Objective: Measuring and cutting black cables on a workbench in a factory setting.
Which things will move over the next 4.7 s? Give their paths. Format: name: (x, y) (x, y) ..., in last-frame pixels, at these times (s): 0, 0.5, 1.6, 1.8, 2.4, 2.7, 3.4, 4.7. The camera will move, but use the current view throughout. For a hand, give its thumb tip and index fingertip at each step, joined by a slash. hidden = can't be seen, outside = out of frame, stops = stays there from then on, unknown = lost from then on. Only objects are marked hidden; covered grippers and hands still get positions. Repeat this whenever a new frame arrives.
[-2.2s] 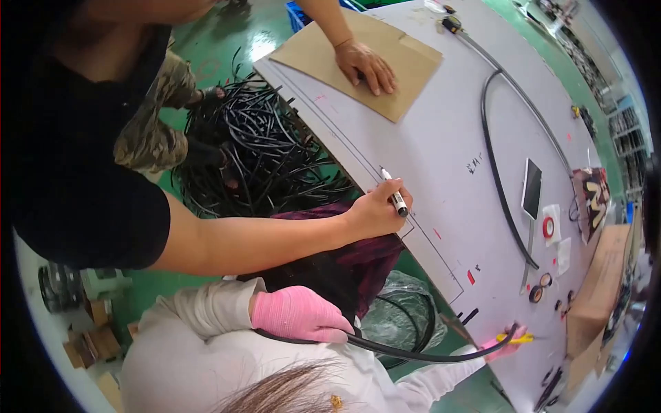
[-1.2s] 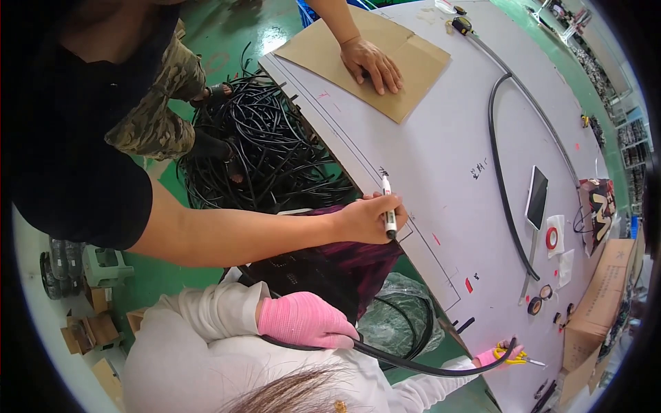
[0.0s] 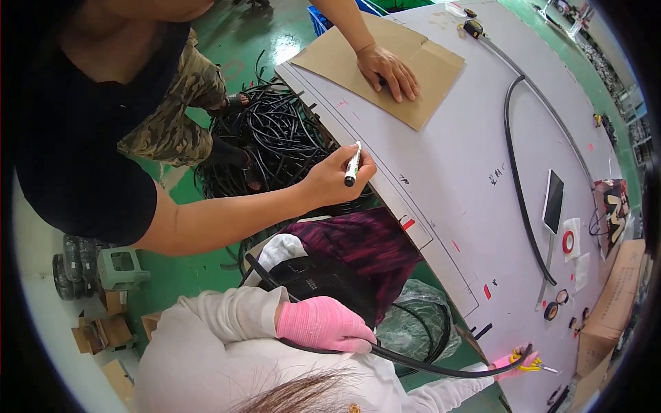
yellow-handled scissors: (534, 366) (532, 365) (532, 366) (533, 365) (533, 366) (532, 367) (528, 378) (396, 297)
cut length of black cable: (398, 358) (397, 358) (394, 361) (393, 362) (392, 361) (391, 359) (383, 357) (320, 321)
right hand: (538, 353)/(530, 354) (538, 353)/(530, 353) (538, 354)/(530, 357) (538, 354)/(530, 357) (536, 353)/(532, 355) (537, 355)/(531, 356) (538, 366)/(537, 363) (382, 297)/(386, 305)

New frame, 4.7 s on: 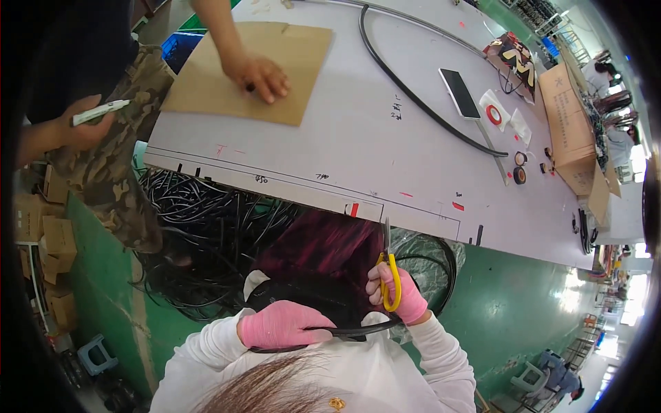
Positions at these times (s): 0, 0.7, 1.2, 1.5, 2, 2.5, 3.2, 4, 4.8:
yellow-handled scissors: (387, 263) (404, 314) (468, 265) (426, 202) (390, 194) (380, 193) (214, 278) (225, 266) (232, 268)
cut length of black cable: (346, 331) (321, 280) (274, 214) (266, 146) (250, 145) (140, 199) (153, 260) hidden hidden
left hand: (327, 337)/(333, 328) (283, 280)/(292, 269) (184, 209)/(183, 203) (196, 133)/(195, 125) (234, 150)/(242, 132) (111, 255)/(108, 252) (166, 263)/(170, 264) unknown
right hand: (377, 273)/(385, 276) (384, 327)/(386, 310) (450, 268)/(460, 258) (427, 207)/(434, 199) (389, 197)/(391, 188) (368, 202)/(372, 184) (213, 281)/(226, 292) (219, 266)/(221, 273) (236, 285)/(231, 283)

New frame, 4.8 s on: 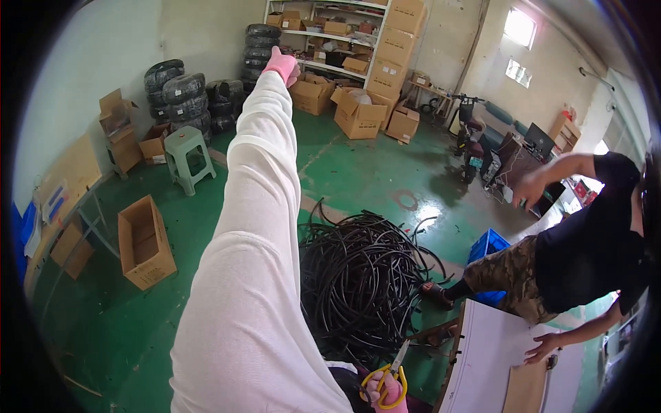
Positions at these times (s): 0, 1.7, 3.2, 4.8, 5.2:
yellow-handled scissors: (390, 375) (359, 326) hidden outside outside
left hand: (294, 61)/(281, 52) (367, 249)/(367, 248) outside (457, 206)/(466, 205) outside
right hand: (374, 374)/(375, 369) (347, 320)/(358, 322) unknown

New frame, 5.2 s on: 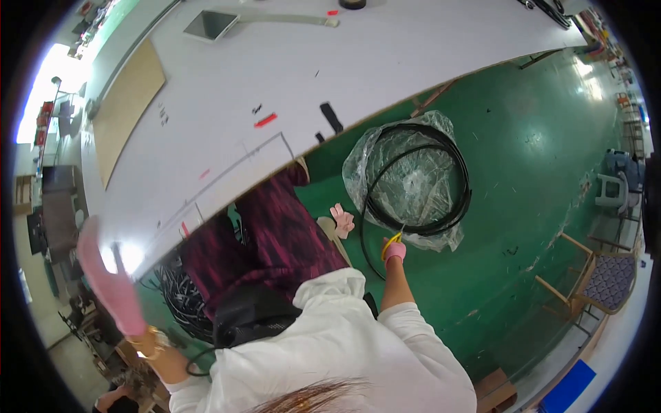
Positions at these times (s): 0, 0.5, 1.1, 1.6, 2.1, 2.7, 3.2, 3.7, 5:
yellow-handled scissors: (393, 241) (372, 233) (362, 213) (364, 211) (455, 258) (518, 310) outside (572, 56) (146, 267)
long coiled black cable: (415, 181) (415, 181) (415, 181) (423, 170) (452, 175) (422, 240) (420, 268) (300, 146) (158, 264)
left hand: (110, 245)/(95, 221) (265, 203)/(285, 189) (264, 181)/(266, 174) (282, 158)/(290, 148) (272, 196)/(286, 174) outside (253, 390)/(226, 389) (132, 314)/(145, 305) (136, 275)/(128, 275)
right hand: (384, 235)/(388, 240) (369, 233)/(369, 239) (362, 213)/(364, 218) (363, 213)/(366, 217) (461, 245)/(464, 250) (507, 277)/(507, 264) unknown

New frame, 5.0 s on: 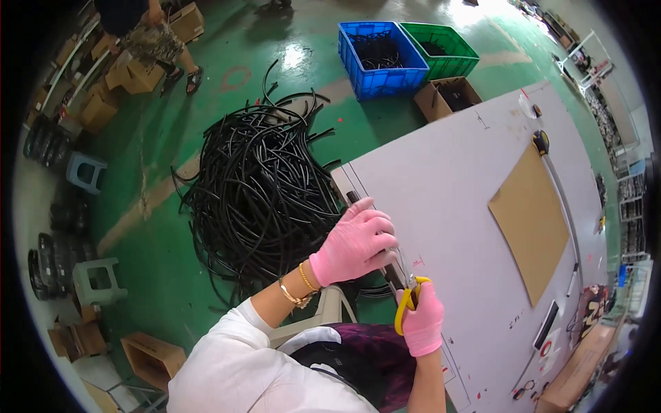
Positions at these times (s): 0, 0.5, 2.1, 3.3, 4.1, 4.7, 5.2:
yellow-handled scissors: (410, 296) (411, 275) (506, 354) stops
long coiled black cable: (393, 276) (409, 271) (385, 348) (387, 347) (368, 343) (384, 339) (369, 312)
white tissue: hidden hidden (530, 339) (392, 144) (452, 224) (530, 203) (496, 132)
brown cardboard sheet: (531, 222) (531, 222) (531, 222) (531, 222) (531, 222) (567, 195) (566, 190)
left hand: (392, 255)/(395, 242) (409, 231)/(386, 230) (355, 256)/(348, 258) (383, 295)/(366, 302) (368, 285)/(351, 291) (392, 281)/(372, 286) (388, 271)/(373, 278)
right hand: (399, 291)/(414, 288) (397, 279)/(413, 272) (548, 351)/(548, 351) (372, 183)/(378, 144) (441, 263)/(455, 223) (519, 217)/(534, 200) (486, 147)/(498, 127)

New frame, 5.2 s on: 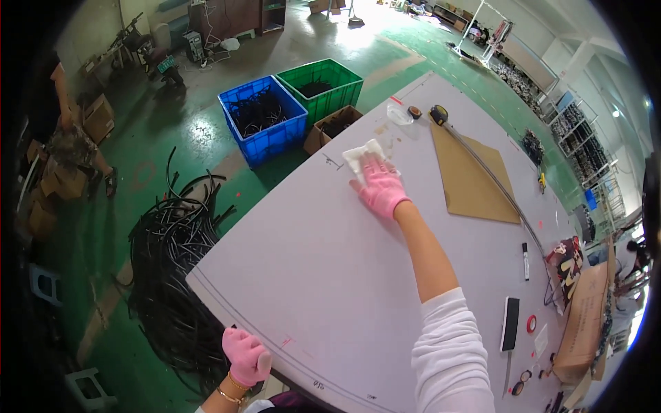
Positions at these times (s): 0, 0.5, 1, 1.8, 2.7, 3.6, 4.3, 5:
long coiled black cable: (289, 383) (229, 337) (284, 386) (317, 400) (317, 398) (319, 396) (316, 400) (313, 400)
white tissue: (365, 159) (384, 125) (340, 182) (378, 152) (310, 214) (479, 276) (268, 311) (400, 162)
right hand: (349, 184)/(361, 155) (358, 132)/(376, 117) (337, 208)/(342, 169) (344, 175)/(366, 145) (312, 233)/(306, 220) (470, 289)/(466, 288) (284, 319)/(276, 317) (409, 160)/(411, 153)

